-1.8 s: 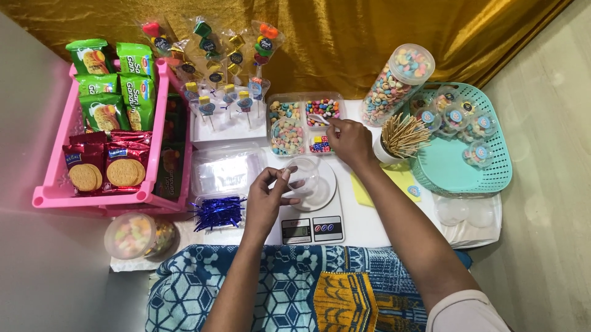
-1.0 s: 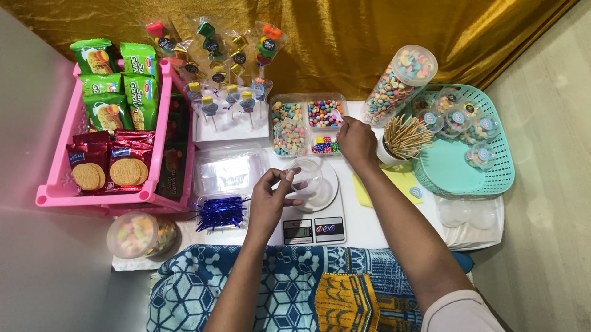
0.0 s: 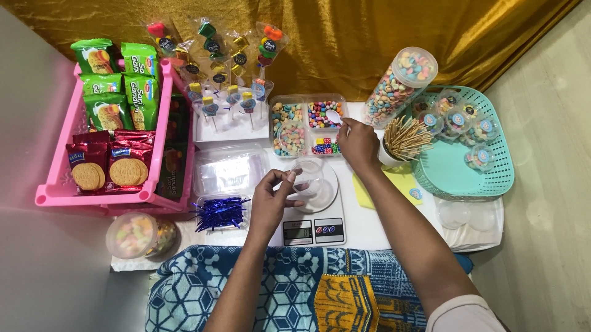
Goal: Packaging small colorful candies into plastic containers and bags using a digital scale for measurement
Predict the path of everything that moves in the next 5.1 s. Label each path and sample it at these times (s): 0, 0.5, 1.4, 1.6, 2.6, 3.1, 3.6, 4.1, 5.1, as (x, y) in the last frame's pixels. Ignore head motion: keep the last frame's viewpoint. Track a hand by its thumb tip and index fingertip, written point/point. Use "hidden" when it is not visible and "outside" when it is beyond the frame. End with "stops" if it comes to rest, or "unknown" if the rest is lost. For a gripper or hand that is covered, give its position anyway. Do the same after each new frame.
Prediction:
small white plastic spoon: (337, 119) (335, 119) (331, 125) (331, 135) (346, 169) (329, 125) (326, 122) (327, 123) (325, 175)
small green candy: hidden hidden hidden (320, 129) (311, 187) stops
right hand: (348, 126)/(343, 122) (345, 124)/(341, 122) (345, 133)/(341, 131) (346, 146)/(342, 142) (347, 175)/(341, 164) (345, 131)/(336, 126) (339, 129)/(331, 125) (344, 126)/(338, 123) (343, 178)/(334, 170)

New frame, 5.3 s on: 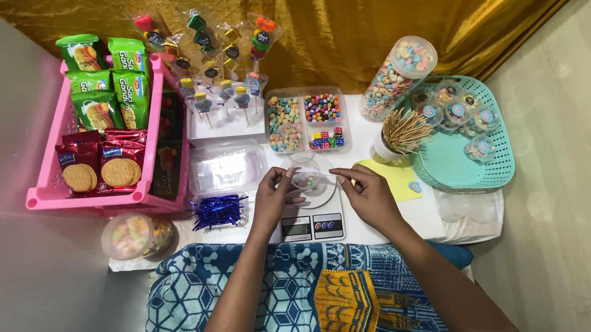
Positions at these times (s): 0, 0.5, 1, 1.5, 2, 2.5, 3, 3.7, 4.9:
small white plastic spoon: (319, 172) (328, 119) (321, 116) (325, 122) (322, 180) (343, 116) (324, 111) (332, 118) (325, 182)
small orange candy: hidden hidden hidden (320, 120) (314, 180) (297, 171) stops
small blue candy: hidden hidden hidden hidden hidden hidden hidden (322, 115) (312, 177)
right hand: (343, 178)/(333, 171) (343, 124)/(337, 119) (334, 121)/(328, 118) (346, 129)/(340, 126) (344, 188)/(335, 178) (361, 128)/(356, 119) (334, 120)/(330, 114) (347, 123)/(341, 119) (347, 183)/(338, 175)

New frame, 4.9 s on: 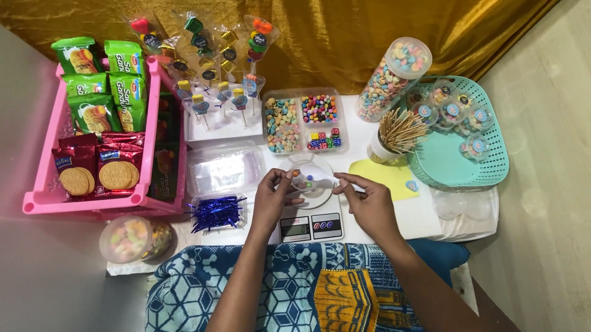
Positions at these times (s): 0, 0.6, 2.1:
small white plastic spoon: (322, 183) (336, 123) (323, 127)
right hand: (344, 183)/(336, 175) (353, 132)/(350, 126) (348, 131)/(340, 127)

